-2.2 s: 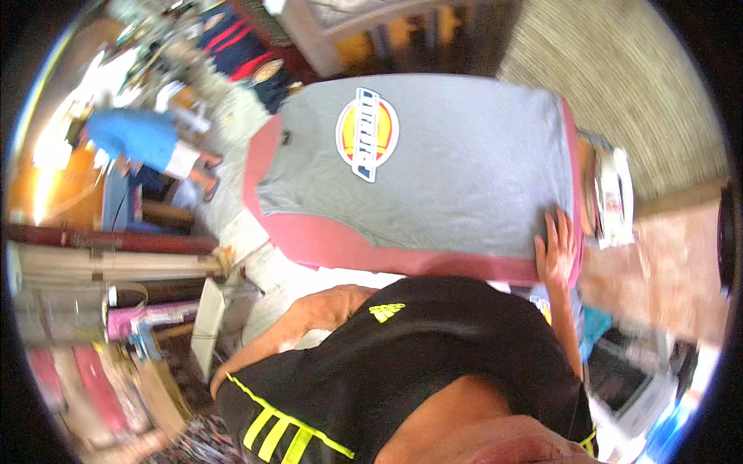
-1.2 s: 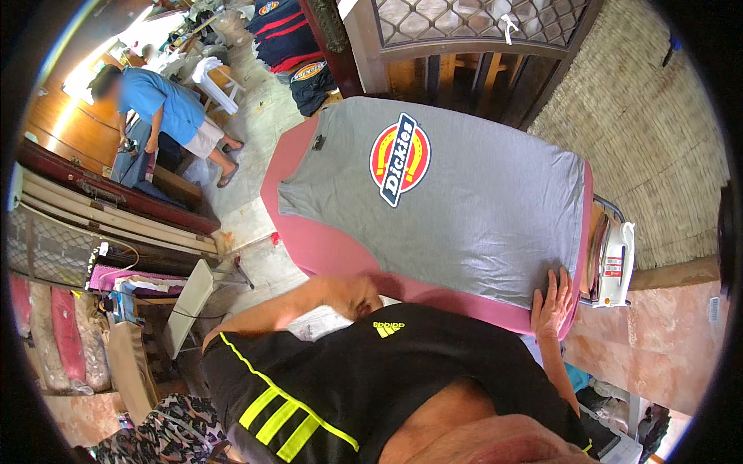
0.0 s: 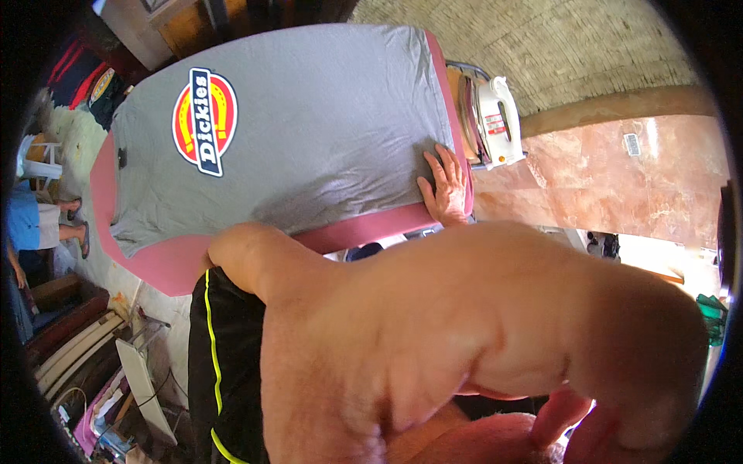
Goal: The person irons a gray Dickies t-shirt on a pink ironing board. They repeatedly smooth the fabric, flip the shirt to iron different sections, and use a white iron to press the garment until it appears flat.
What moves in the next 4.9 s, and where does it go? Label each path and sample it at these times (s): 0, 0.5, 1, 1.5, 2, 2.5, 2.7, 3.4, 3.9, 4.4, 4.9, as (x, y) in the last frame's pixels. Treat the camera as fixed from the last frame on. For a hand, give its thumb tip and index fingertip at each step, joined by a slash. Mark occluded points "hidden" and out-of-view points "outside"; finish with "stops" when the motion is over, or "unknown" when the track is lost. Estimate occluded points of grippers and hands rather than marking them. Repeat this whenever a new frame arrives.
white clothes iron: (492, 123) (492, 123) (481, 126) (490, 132) (409, 85) (431, 104) (433, 96) (462, 171) (426, 166) (359, 63) (317, 89)
left hand: outside/(538, 422) (579, 304)/(575, 296) (442, 226)/(450, 189) (380, 138)/(376, 103) (351, 129)/(337, 95) (402, 186)/(399, 146) (411, 204)/(413, 167) (393, 213)/(385, 178) (369, 234)/(350, 203) (361, 239)/(340, 212) (365, 236)/(342, 212)
right hand: (420, 181)/(428, 153) (417, 194)/(421, 166) (508, 122)/(508, 114) (505, 118)/(504, 118) (417, 76)/(424, 65) (437, 75)/(445, 75) (439, 71)/(448, 62) (473, 154)/(478, 129) (431, 159)/(433, 140) (352, 42)/(360, 31) (307, 82)/(309, 67)

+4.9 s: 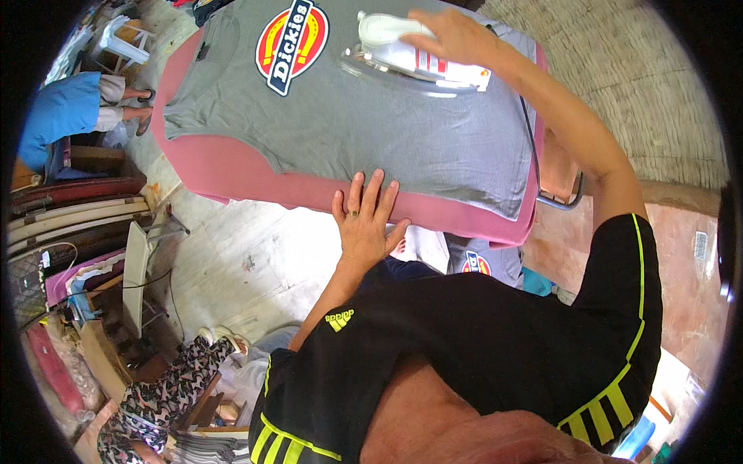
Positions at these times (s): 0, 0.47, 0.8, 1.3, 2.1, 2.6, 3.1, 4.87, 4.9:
white clothes iron: (416, 56) (415, 44) (498, 49) (508, 148) (469, 129) (390, 130) (359, 150) (399, 64) (400, 56)
gray Dickies t-shirt: (354, 99) (354, 99) (354, 99) (354, 99) (354, 99) (349, 116) (343, 104) (352, 101) (352, 101)
left hand: (407, 219)/(394, 184) (410, 218)/(395, 186) (459, 209)/(463, 180) (485, 250)/(502, 232) (377, 157)/(365, 128) (285, 166)/(273, 166) (291, 177)/(285, 173) (355, 140)/(339, 97) (358, 143)/(341, 98)
right hand: (406, 40)/(413, 30) (402, 20)/(409, 15) (492, 23)/(494, 18) (518, 143)/(520, 129) (459, 108)/(468, 91) (367, 102)/(386, 89) (345, 132)/(372, 125) (397, 45)/(406, 37) (397, 36)/(407, 26)

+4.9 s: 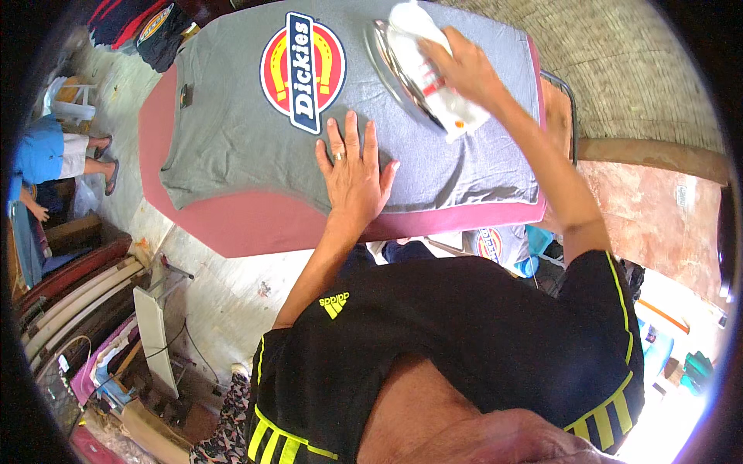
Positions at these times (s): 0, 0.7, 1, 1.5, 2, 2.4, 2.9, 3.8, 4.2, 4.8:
white clothes iron: (425, 74) (497, 116) (481, 180) (527, 181) (484, 180) (525, 173) (441, 131) (494, 83) (550, 135) (575, 169)
left hand: (393, 165)/(370, 123) (415, 171)/(391, 136) (362, 169)/(323, 149) (351, 167)/(313, 146) (351, 163)/(318, 141) (354, 166)/(326, 146) (364, 176)/(336, 151) (414, 136)/(394, 93) (402, 130)/(381, 87) (391, 126)/(373, 83)
right hand: (423, 55)/(425, 40) (487, 80)/(483, 66) (493, 181)/(486, 154) (535, 185)/(525, 159) (479, 180)/(475, 155) (532, 178)/(525, 157) (440, 128)/(445, 115) (498, 59)/(504, 57) (566, 152)/(585, 136) (566, 187)/(581, 162)

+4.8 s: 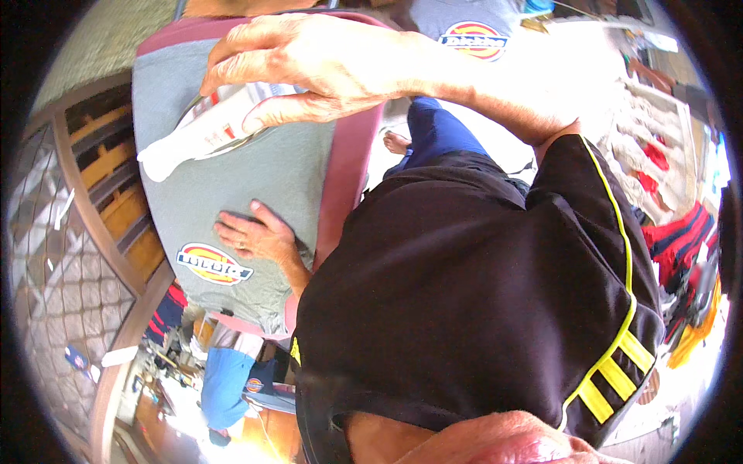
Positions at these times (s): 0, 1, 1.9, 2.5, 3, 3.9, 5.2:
left hand: (254, 202)/(219, 215) (260, 205)/(225, 219) (255, 210)/(222, 222) (255, 201)/(221, 214) (257, 200)/(222, 212) (408, 150)/(409, 123) (361, 172)/(361, 168)
right hand: (254, 131)/(207, 90) outside outside (529, 144)/(534, 134) (517, 162)/(525, 147) (507, 138)/(488, 104) (405, 94)/(393, 117)

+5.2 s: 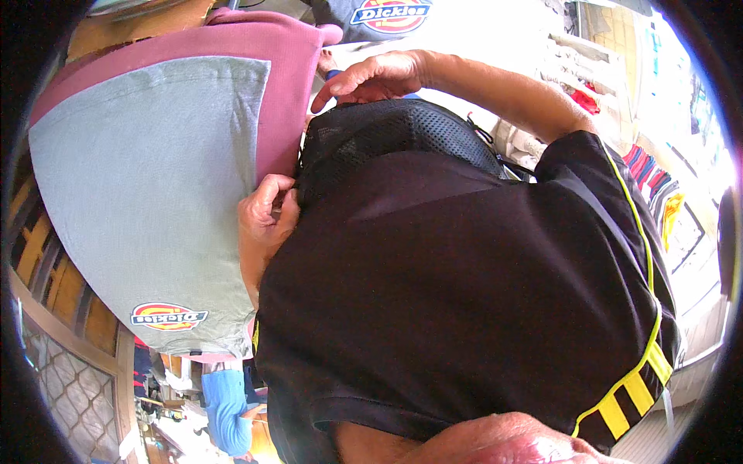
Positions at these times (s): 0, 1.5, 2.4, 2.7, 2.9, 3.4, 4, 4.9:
left hand: (292, 190)/(291, 186) (289, 196)/(281, 176) (319, 190)/(303, 187) (383, 166)/(372, 152) (379, 181)/(378, 163) (224, 266)/(203, 284) (232, 311)/(231, 324) (194, 317)/(183, 335)
right hand: (330, 95)/(315, 118) (341, 118)/(336, 109) (461, 59)/(452, 51) (464, 58)/(458, 50) (469, 63)/(462, 57) (190, 150)/(163, 135) (196, 134)/(148, 124) (144, 164)/(109, 179)

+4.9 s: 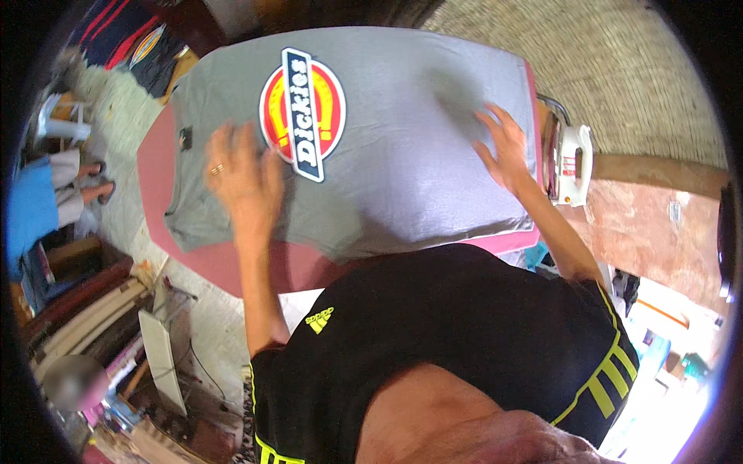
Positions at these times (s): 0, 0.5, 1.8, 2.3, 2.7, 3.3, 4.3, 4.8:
white clothes iron: (571, 166) (571, 166) (512, 79) (517, 150) (523, 210) (424, 243) (348, 261) (228, 257)
gray Dickies t-shirt: (371, 139) (371, 139) (371, 139) (371, 139) (371, 139) (371, 139) (372, 148) (320, 178)
left hand: (276, 152)/(243, 126) (322, 110)/(297, 76) (510, 248)/(519, 230) (501, 228)/(499, 224) (393, 212)/(352, 198) (346, 248)/(325, 235) (169, 214)/(167, 218) (178, 220)/(180, 220)
right hand: (473, 145)/(475, 115) (530, 77)/(540, 61) (508, 54)/(511, 46) (509, 98)/(509, 87) (522, 202)/(517, 182) (413, 242)/(416, 218) (339, 249)/(347, 226) (216, 255)/(226, 229)

